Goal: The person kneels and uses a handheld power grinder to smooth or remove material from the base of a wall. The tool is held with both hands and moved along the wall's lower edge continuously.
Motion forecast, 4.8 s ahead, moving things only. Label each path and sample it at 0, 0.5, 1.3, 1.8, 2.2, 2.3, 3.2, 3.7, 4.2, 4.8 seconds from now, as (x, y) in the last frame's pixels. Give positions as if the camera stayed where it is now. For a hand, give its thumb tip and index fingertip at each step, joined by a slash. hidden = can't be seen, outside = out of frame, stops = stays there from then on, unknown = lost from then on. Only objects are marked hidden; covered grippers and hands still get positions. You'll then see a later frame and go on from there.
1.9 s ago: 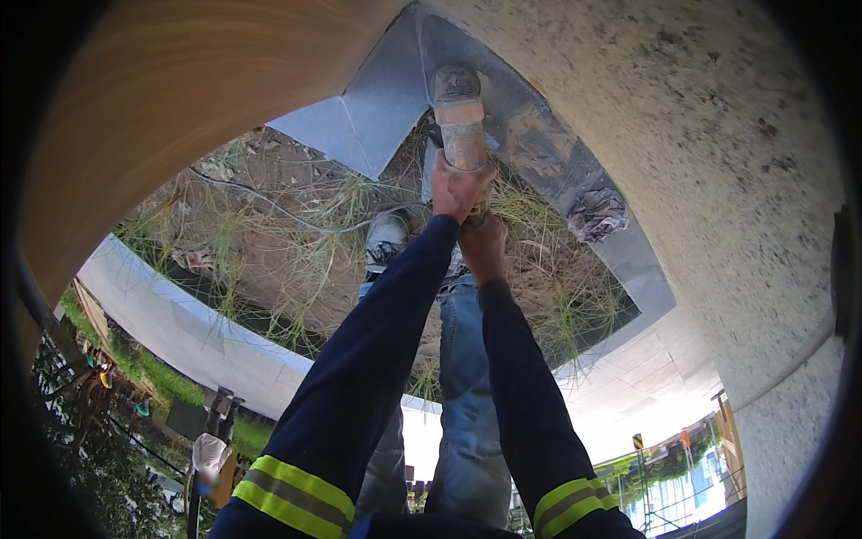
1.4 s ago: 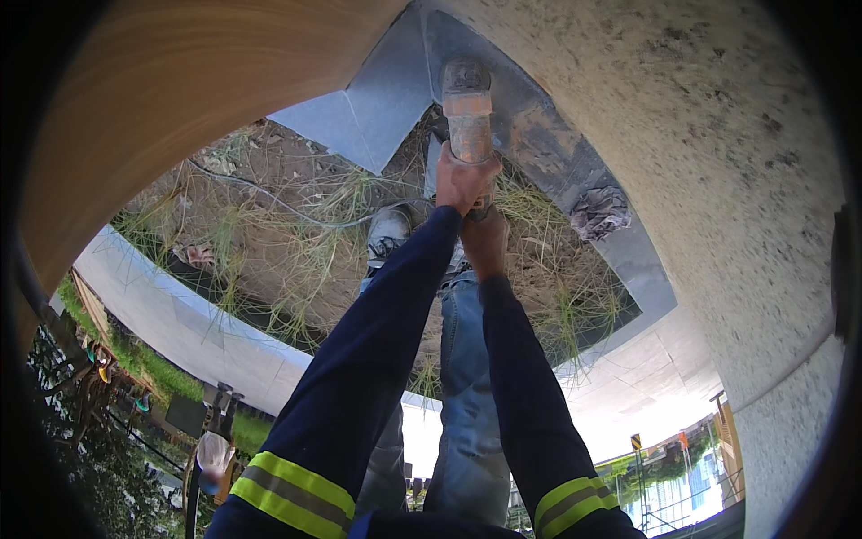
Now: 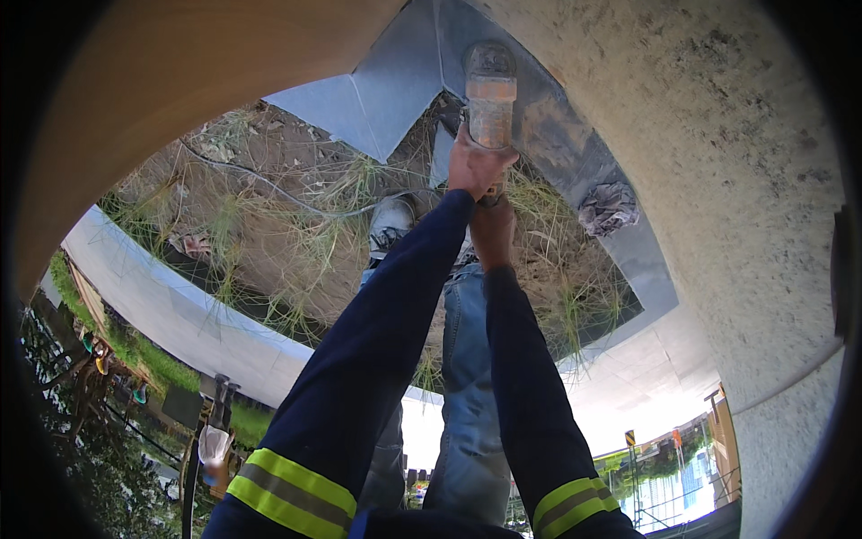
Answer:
dusty orange angle grinder: (490, 115) (486, 110) (462, 81) (479, 95) (471, 97) (477, 92) (475, 103) (468, 95) (466, 90) (466, 77)
left hand: (516, 151)/(485, 128) (511, 149)/(479, 124) (488, 122)/(456, 102) (499, 135)/(468, 111) (493, 136)/(463, 114) (499, 133)/(470, 109) (495, 145)/(467, 123) (489, 138)/(464, 115) (486, 131)/(459, 109) (486, 118)/(460, 99)
right hand: (468, 193)/(479, 194) (464, 191)/(476, 193) (445, 169)/(454, 169) (448, 174)/(455, 178) (445, 177)/(453, 182) (447, 175)/(455, 179) (446, 185)/(452, 188) (440, 179)/(449, 184) (437, 172)/(444, 177) (437, 161)/(446, 166)

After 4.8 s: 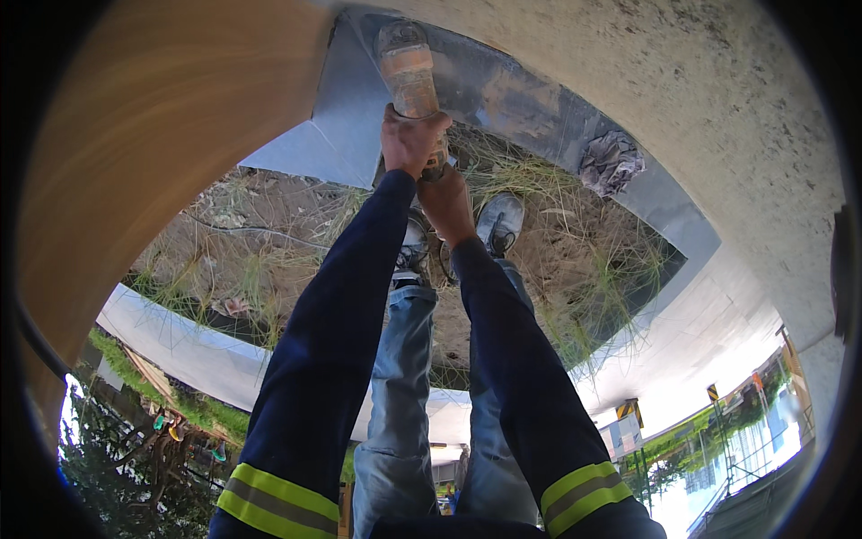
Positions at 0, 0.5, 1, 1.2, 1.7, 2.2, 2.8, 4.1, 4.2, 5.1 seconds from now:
dusty orange angle grinder: (412, 85) (422, 92) (423, 95) (429, 96) (435, 98) (436, 104) (437, 119) (460, 106) (467, 89) (456, 135)
left hand: (444, 117)/(417, 107) (454, 127)/(429, 112) (457, 133)/(431, 115) (455, 133)/(428, 117) (462, 136)/(436, 120) (462, 144)/(436, 126) (464, 156)/(435, 140) (483, 143)/(436, 132) (493, 127)/(445, 119) (484, 164)/(448, 153)
right hand: (414, 174)/(427, 175) (422, 180)/(433, 183) (419, 186)/(432, 188) (417, 186)/(428, 187) (420, 186)/(431, 191) (420, 194)/(428, 197) (421, 208)/(431, 208) (470, 189)/(476, 189) (485, 175)/(489, 175) (467, 217)/(475, 217)

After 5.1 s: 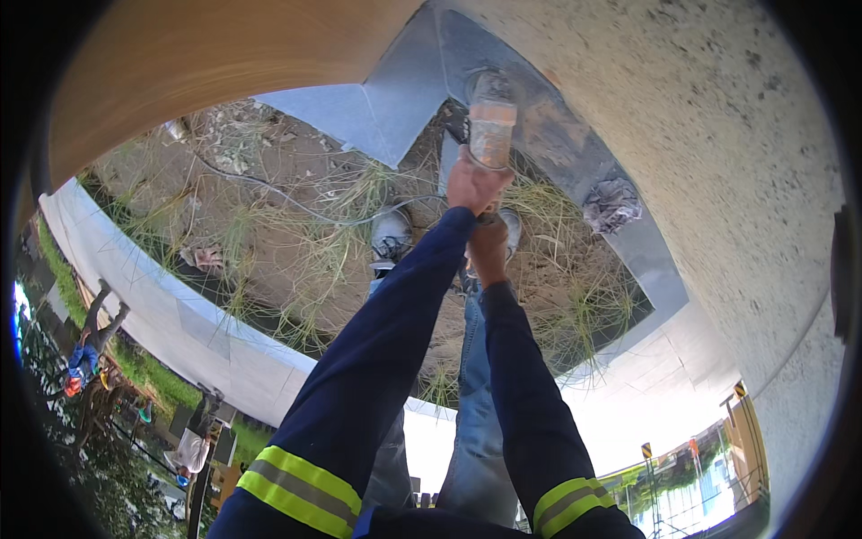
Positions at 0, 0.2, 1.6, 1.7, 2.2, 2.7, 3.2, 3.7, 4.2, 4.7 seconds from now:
dusty orange angle grinder: (490, 137) (492, 138) (495, 124) (497, 125) (483, 124) (494, 121) (497, 119) (494, 120) (483, 124) (484, 129)
left hand: (511, 171)/(479, 152) (517, 170)/(489, 152) (513, 159)/(485, 138) (515, 162)/(487, 140) (509, 160)/(482, 136) (514, 158)/(489, 136) (513, 156)/(489, 134) (513, 156)/(486, 133) (499, 158)/(472, 140) (505, 163)/(478, 144)
right hand: (478, 216)/(483, 220) (469, 213)/(478, 216) (469, 200)/(477, 204) (469, 201)/(478, 204) (463, 199)/(471, 202) (465, 195)/(474, 199) (462, 192)/(471, 195) (461, 193)/(469, 197) (451, 201)/(461, 203) (458, 205)/(468, 208)

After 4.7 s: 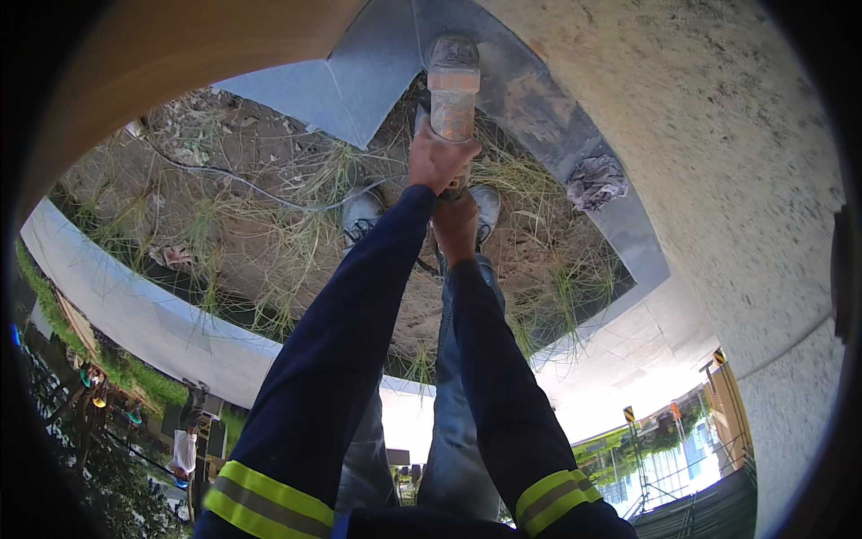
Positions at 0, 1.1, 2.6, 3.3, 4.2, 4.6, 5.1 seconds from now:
dusty orange angle grinder: (453, 108) (451, 126) (455, 100) (456, 104) (461, 109) (460, 112) (467, 114)
left hand: (477, 144)/(446, 124) (476, 159)/(445, 138) (482, 136)/(451, 116) (484, 138)/(449, 117) (486, 142)/(452, 124) (485, 144)/(450, 127) (492, 163)/(450, 131)
right hand: (427, 190)/(437, 191) (433, 202)/(442, 203) (437, 183)/(444, 185) (439, 186)/(445, 185) (443, 195)/(449, 194) (461, 128)/(473, 127) (440, 114)/(455, 105)

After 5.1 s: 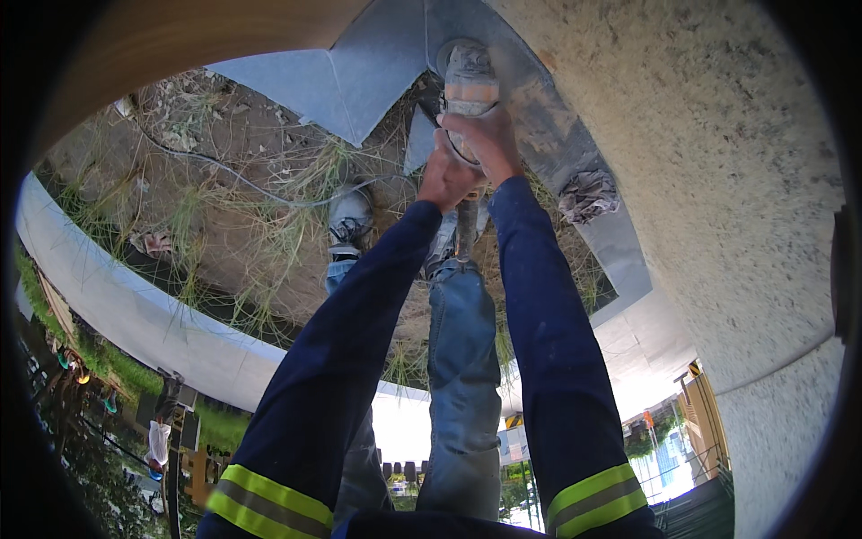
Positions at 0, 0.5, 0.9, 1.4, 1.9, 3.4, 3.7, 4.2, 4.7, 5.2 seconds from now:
dusty orange angle grinder: (469, 119) (480, 105) (483, 103) (475, 90) (476, 86) (472, 141) (494, 172) (447, 156) (438, 161) (482, 179)
left hand: (490, 170)/(449, 134) (421, 363)/(407, 324) (460, 340)/(452, 302) (451, 330)/(442, 291) (455, 335)/(446, 294) (456, 343)/(451, 305) (451, 350)/(448, 312) (430, 357)/(436, 323) (424, 309)/(401, 271) (418, 307)/(394, 265)
right hand: (442, 116)/(457, 108) (455, 100)/(488, 92) (454, 93)/(487, 86) (448, 84)/(475, 77) (451, 83)/(477, 76) (447, 140)/(483, 123) (470, 163)/(497, 154) (425, 153)/(459, 146) (420, 156)/(452, 150) (463, 166)/(487, 164)

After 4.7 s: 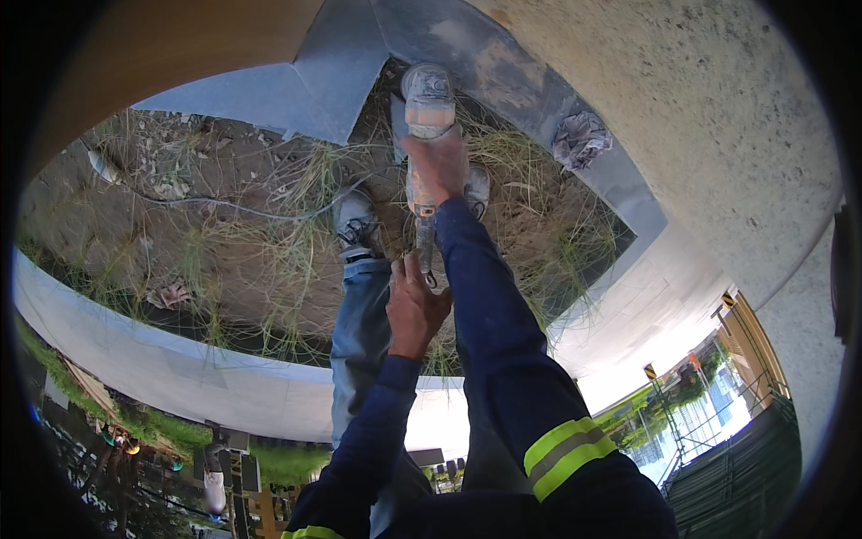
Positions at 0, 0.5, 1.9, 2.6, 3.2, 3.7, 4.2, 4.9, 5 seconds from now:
dusty orange angle grinder: (428, 140) (475, 148) (472, 159) (446, 154) (419, 141) (439, 144) (466, 159) (462, 154) (470, 158)
left hand: (449, 287)/(418, 254) (443, 285)/(410, 249) (470, 221)/(433, 186) (450, 201)/(424, 182) (431, 192)/(407, 171) (449, 188)/(420, 174) (471, 200)/(442, 187) (462, 197)/(433, 183) (470, 199)/(439, 185)
right hand: (410, 139)/(439, 127) (453, 139)/(476, 133) (456, 149)/(480, 148) (427, 148)/(455, 143) (403, 141)/(434, 134) (421, 141)/(451, 136) (446, 151)/(471, 149) (438, 147)/(462, 143) (448, 149)/(470, 146)

